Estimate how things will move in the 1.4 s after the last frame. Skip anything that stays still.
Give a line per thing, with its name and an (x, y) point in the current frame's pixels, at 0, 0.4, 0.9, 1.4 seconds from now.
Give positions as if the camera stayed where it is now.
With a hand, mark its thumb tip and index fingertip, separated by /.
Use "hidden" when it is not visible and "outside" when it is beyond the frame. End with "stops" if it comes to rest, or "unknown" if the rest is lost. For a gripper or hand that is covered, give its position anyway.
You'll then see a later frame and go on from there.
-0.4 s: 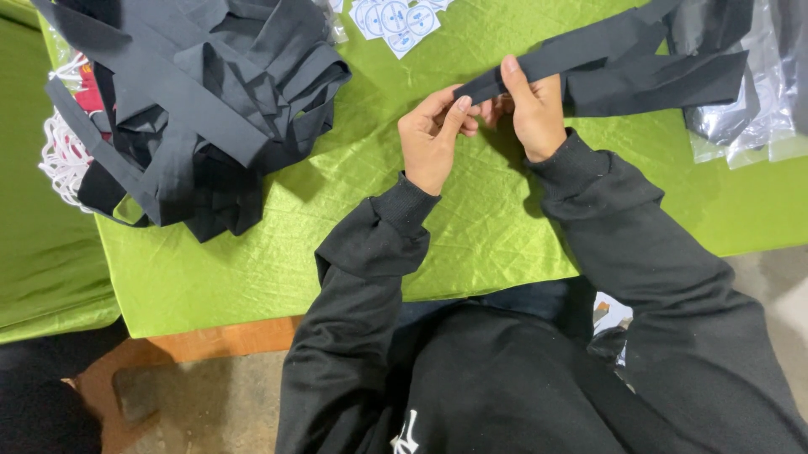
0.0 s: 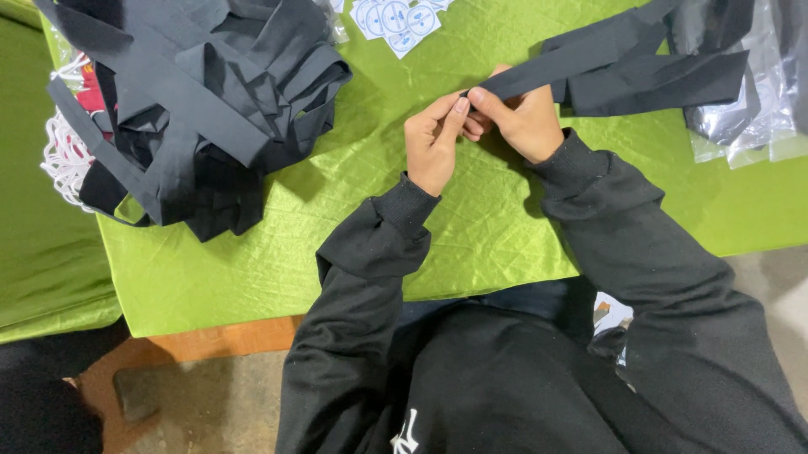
long dark gray fabric strip: (591, 47) (592, 78) (529, 42) (432, 93)
left hand: (463, 104)/(477, 94) (467, 109)/(484, 109) (288, 92)/(320, 95) (46, 195)/(80, 191)
right hand: (475, 85)/(490, 106) (490, 75)/(483, 114) outside/(639, 8) outside

